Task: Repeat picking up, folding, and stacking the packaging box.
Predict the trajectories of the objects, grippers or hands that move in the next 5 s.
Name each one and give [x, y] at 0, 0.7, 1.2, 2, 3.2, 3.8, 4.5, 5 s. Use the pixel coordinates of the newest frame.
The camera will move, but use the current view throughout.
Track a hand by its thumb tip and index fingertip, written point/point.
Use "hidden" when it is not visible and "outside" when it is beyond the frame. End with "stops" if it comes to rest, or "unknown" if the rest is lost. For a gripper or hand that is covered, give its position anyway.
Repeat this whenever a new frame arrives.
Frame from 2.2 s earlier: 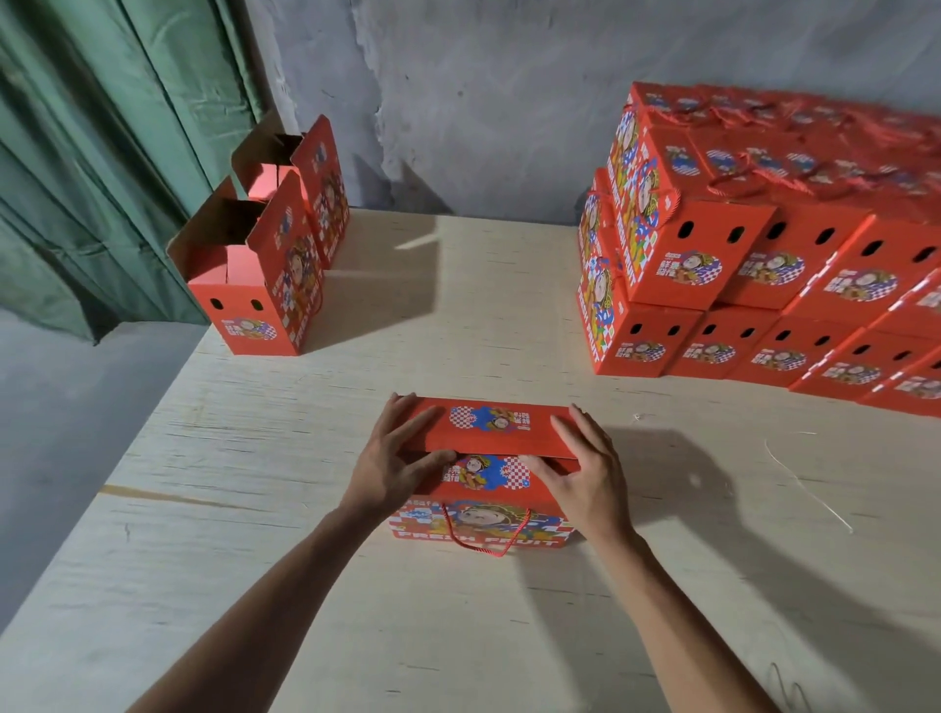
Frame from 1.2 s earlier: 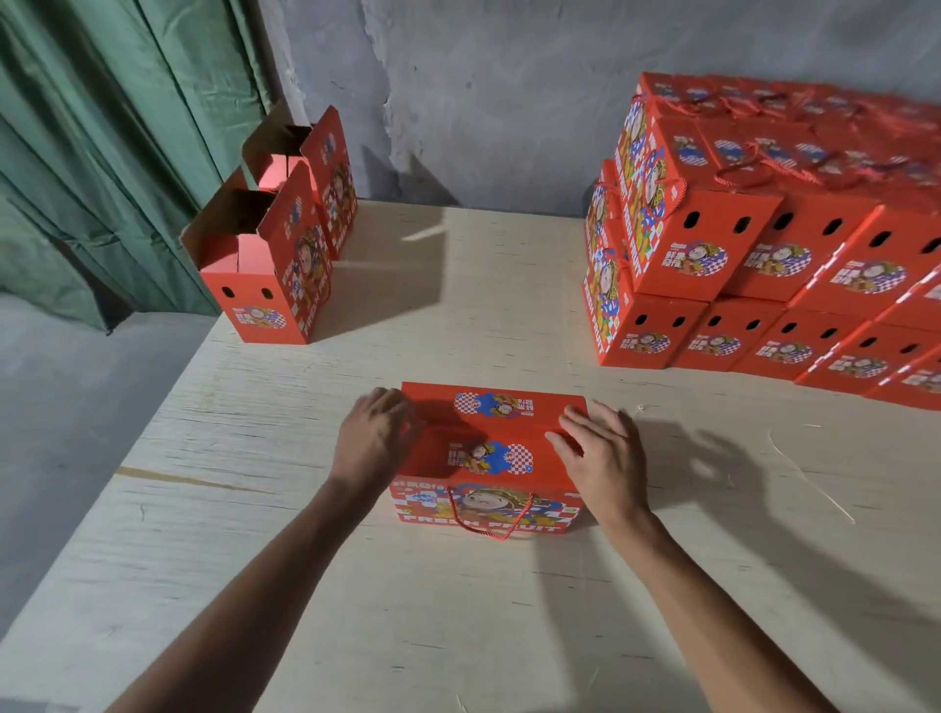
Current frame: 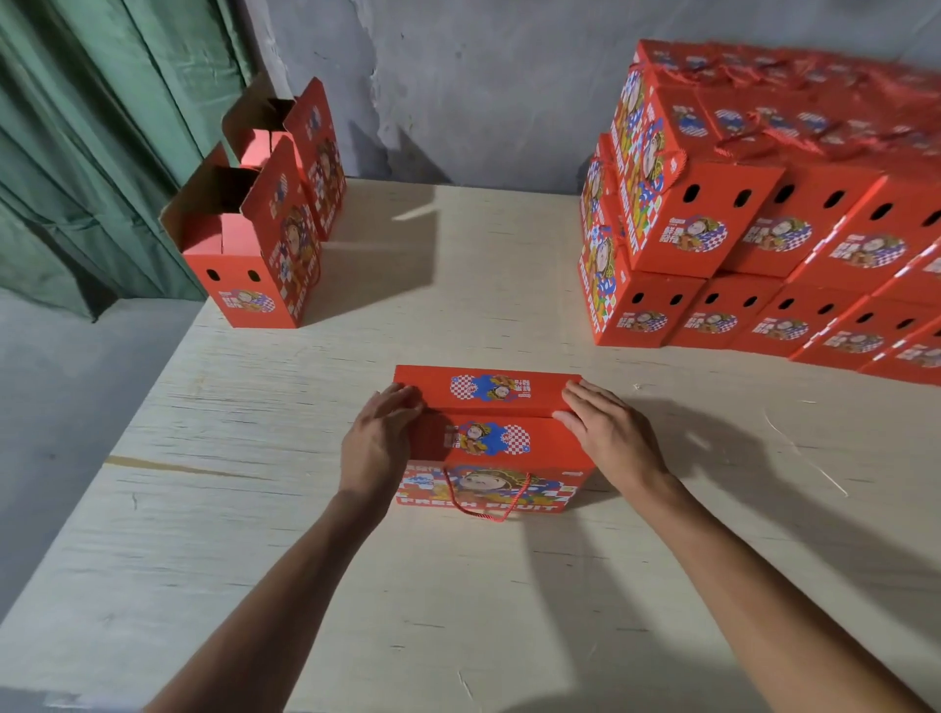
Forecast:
red fruit gift box: [488, 438] [490, 440] [505, 424] [504, 436] [560, 212] [572, 177] [567, 190] [567, 190]
left hand: [410, 424]/[418, 408] [509, 478]/[497, 401] [449, 400]/[420, 411] [505, 330]/[502, 311] [574, 248]/[552, 194] [569, 190]/[575, 175] [429, 171]/[427, 154] [264, 220]/[263, 221]
right hand: [564, 415]/[574, 392] [533, 393]/[555, 370] [562, 408]/[566, 463] [490, 363]/[477, 374] [567, 142]/[568, 153] [577, 169]/[575, 172] [441, 166]/[442, 162] [318, 217]/[323, 199]

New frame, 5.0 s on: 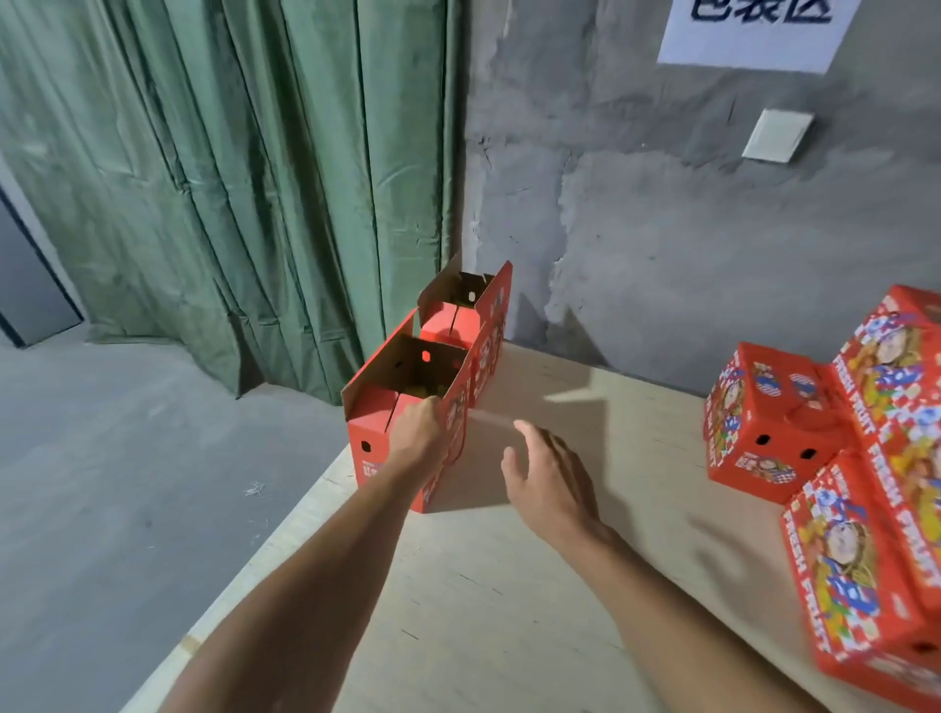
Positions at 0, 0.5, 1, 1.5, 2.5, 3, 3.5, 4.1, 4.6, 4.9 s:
red fruit gift box: [410, 416] [514, 538] outside outside outside outside outside outside outside outside
left hand: [441, 417]/[438, 415] [555, 593]/[541, 612] outside outside outside outside outside outside outside outside
right hand: [510, 448]/[518, 422] [617, 569]/[592, 493] outside outside outside outside outside outside outside outside

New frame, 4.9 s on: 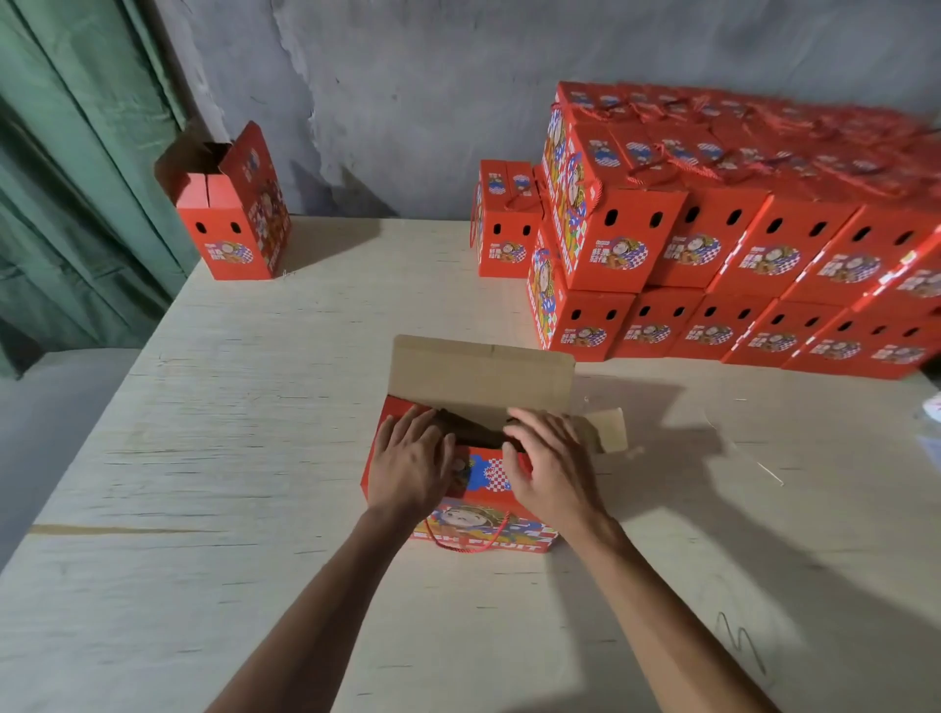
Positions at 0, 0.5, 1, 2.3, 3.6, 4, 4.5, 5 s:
red fruit gift box: [473, 463] [474, 464] [476, 469] [474, 470] [469, 468] [437, 466] [428, 468] [427, 355]
left hand: [448, 435]/[444, 436] [448, 427]/[439, 421] [406, 413]/[371, 381] [401, 434]/[408, 417] [485, 511]/[494, 436] [396, 425]/[415, 448] [362, 327]/[394, 343] [453, 278]/[443, 268]
right hand: [509, 444]/[512, 426] [559, 429]/[559, 408] [555, 427]/[583, 388] [543, 452]/[554, 433] [521, 429]/[544, 408] [473, 438]/[474, 473] [426, 383]/[421, 394] [450, 189]/[460, 196]

